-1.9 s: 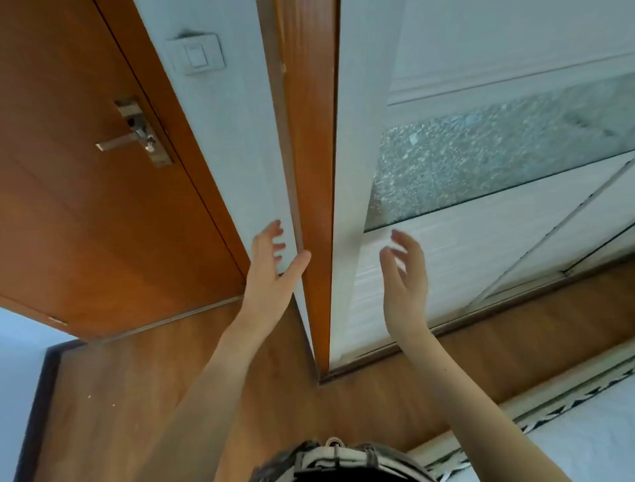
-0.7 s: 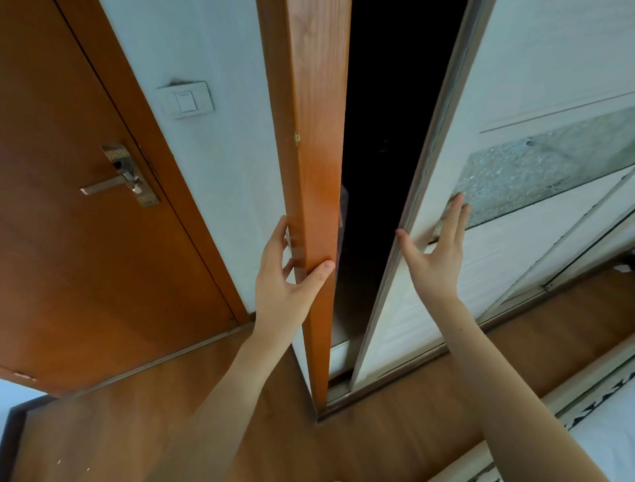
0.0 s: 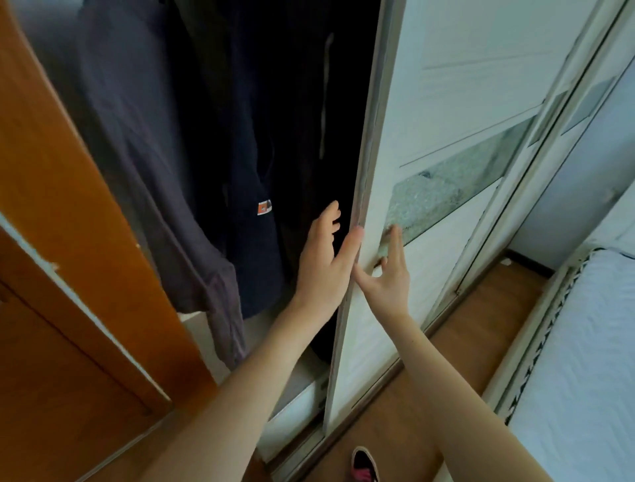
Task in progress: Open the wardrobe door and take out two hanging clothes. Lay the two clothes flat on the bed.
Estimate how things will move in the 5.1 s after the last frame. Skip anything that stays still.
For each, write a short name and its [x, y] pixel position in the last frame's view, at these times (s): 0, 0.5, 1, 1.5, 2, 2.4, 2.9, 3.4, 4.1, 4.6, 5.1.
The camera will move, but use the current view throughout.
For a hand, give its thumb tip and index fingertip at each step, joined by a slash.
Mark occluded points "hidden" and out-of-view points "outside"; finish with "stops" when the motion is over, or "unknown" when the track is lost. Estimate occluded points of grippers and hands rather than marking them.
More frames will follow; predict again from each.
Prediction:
white sliding wardrobe door: [451, 189] [515, 139] [538, 125] [547, 119] [507, 158] hidden hidden hidden hidden hidden hidden
gray-purple T-shirt on blue hanger: [154, 169] [154, 169] [154, 169] [154, 169] [154, 169] [154, 169] [181, 132] [217, 150] [364, 444] outside outside
navy shorts on purple hanger: [253, 169] [253, 169] [253, 169] [253, 169] [253, 169] [253, 169] [264, 158] [292, 153] [352, 340] outside outside
left hand: [358, 230]/[341, 202] [431, 185]/[433, 177] [469, 163]/[465, 165] [484, 153]/[474, 159] [385, 109]/[386, 104] outside outside outside [364, 397]/[377, 399] outside unknown
right hand: [350, 255]/[397, 223] [419, 215]/[450, 193] [453, 192]/[479, 175] [465, 184]/[490, 168] [400, 127]/[398, 110] outside outside outside [348, 311]/[366, 308] outside unknown

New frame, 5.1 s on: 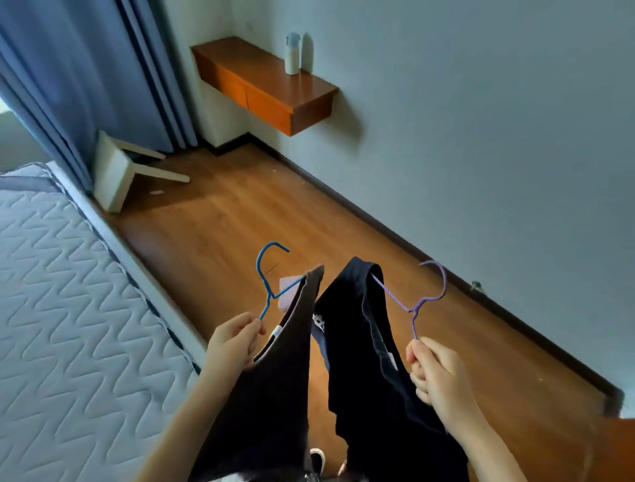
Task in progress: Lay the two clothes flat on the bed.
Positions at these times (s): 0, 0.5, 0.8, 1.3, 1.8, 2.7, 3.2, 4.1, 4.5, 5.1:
gray-purple T-shirt on blue hanger: [268, 403] [278, 303] [257, 274] [139, 196] [48, 127] outside outside outside outside outside
navy shorts on purple hanger: [377, 388] [371, 253] [307, 205] [204, 153] [109, 98] outside outside outside outside [50, 89]
left hand: [256, 322]/[264, 338] [254, 268]/[268, 271] [217, 243]/[232, 243] [93, 138]/[105, 143] outside outside outside outside outside [36, 126]/[37, 126]
right hand: [413, 347]/[417, 371] [352, 203]/[365, 209] [288, 165]/[294, 168] [185, 101]/[188, 102] [74, 51]/[78, 48] outside outside outside outside [3, 51]/[8, 49]

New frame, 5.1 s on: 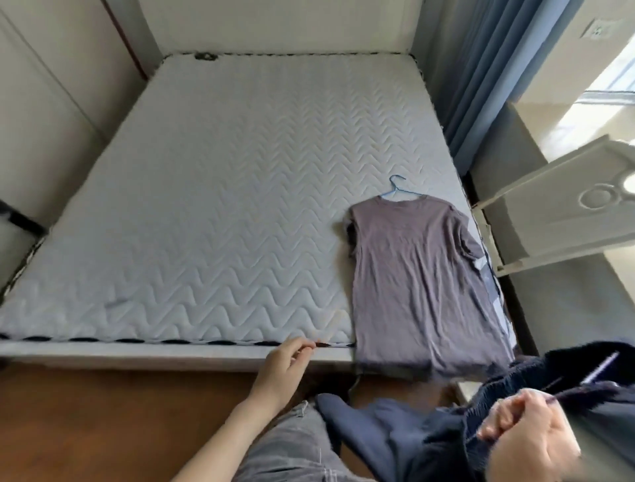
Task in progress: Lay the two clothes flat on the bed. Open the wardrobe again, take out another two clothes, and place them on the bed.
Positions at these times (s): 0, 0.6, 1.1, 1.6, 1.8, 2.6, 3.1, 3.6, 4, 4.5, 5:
navy shorts on purple hanger: [456, 427] [272, 451] [221, 307] [248, 266] [255, 264] [256, 262] [176, 211] [176, 211] hidden hidden hidden
left hand: [310, 349]/[319, 352] [66, 464]/[78, 459] [100, 294]/[112, 293] [194, 241]/[196, 237] [197, 244]/[198, 237] [197, 246]/[199, 237] [47, 225]/[56, 219] unknown
right hand: [531, 394]/[518, 406] [316, 396]/[299, 420] [244, 253]/[228, 259] [260, 211]/[253, 210] [263, 210]/[257, 210] [260, 199]/[257, 204] [127, 219]/[120, 227] outside outside outside outside

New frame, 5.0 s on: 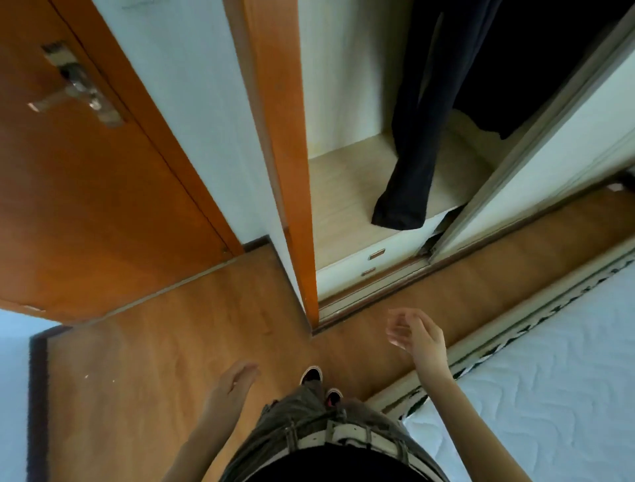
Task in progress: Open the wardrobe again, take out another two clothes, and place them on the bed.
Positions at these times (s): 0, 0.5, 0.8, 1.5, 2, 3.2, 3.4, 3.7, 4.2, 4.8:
black trousers on purple hanger: [427, 109] [427, 109] [427, 109] [427, 109] outside [386, 173] [408, 185] [458, 207] [603, 241] outside
black Li-Ning T-shirt on blue hanger: [536, 60] [536, 60] [536, 60] [536, 60] outside [481, 194] [505, 237] [544, 319] outside outside
left hand: [254, 365]/[264, 366] [402, 253]/[407, 259] [450, 207]/[458, 209] outside outside [510, 19]/[500, 34] [551, 73]/[536, 86] outside outside unknown
right hand: [409, 318]/[392, 318] [519, 334]/[502, 326] [558, 239]/[543, 236] outside outside [596, 40]/[591, 48] outside outside outside outside

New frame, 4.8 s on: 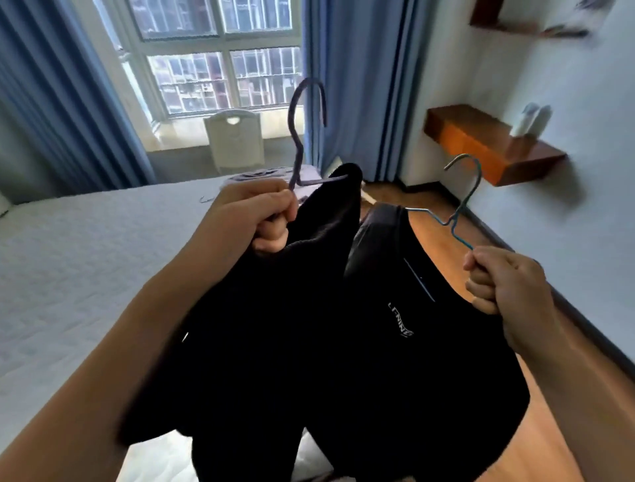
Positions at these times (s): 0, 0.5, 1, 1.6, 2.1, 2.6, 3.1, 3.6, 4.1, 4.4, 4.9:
black trousers on purple hanger: [248, 358] [472, 303] [583, 264] [451, 234] [284, 274] [196, 363] [189, 394] [132, 361] stops
black Li-Ning T-shirt on blue hanger: [417, 368] [534, 376] [589, 335] [492, 293] [378, 308] [331, 326] [308, 355] [307, 327] [319, 322] [295, 387] [139, 446]
left hand: [289, 196]/[291, 214] [564, 156]/[571, 169] [610, 148]/[624, 150] [429, 164]/[438, 169] [238, 246]/[240, 251] [144, 355]/[153, 356] [151, 382]/[153, 388] [127, 370]/[131, 371] outside outside outside
right hand: [474, 253]/[469, 268] outside outside [532, 194]/[530, 208] [348, 221]/[344, 228] [194, 312]/[188, 321] [172, 368]/[169, 376] [173, 338]/[167, 346] [206, 361]/[212, 382] [128, 446]/[141, 463] outside

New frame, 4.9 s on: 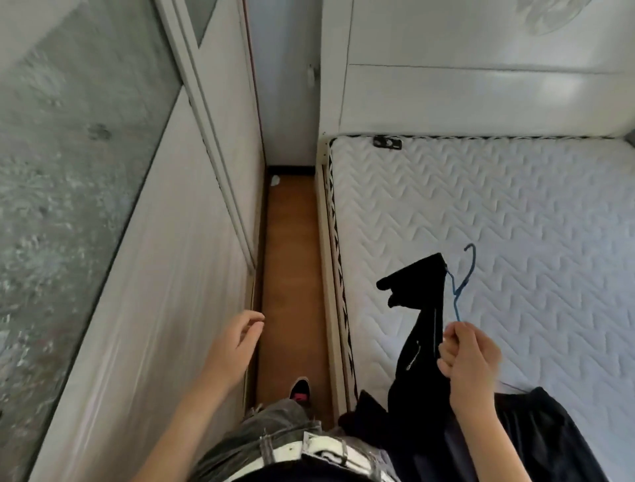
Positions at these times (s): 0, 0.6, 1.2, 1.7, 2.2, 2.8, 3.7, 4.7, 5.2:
black Li-Ning T-shirt on blue hanger: [417, 378] [429, 229] [430, 162] [420, 130] [371, 91] [415, 152] [457, 253] [457, 269] [485, 195]
left hand: [261, 324]/[270, 321] [316, 178]/[322, 180] [377, 109]/[380, 113] [431, 110]/[430, 116] [433, 141]/[429, 143] [450, 176]/[449, 187] [461, 227]/[474, 230] [461, 225]/[471, 230] [465, 170]/[473, 168]
right hand: [452, 331]/[449, 341] [451, 217]/[448, 216] [469, 166]/[461, 163] [416, 157]/[412, 146] [343, 103]/[342, 87] [453, 193]/[448, 181] [510, 258]/[500, 254] [515, 264]/[517, 270] [477, 210]/[476, 200]

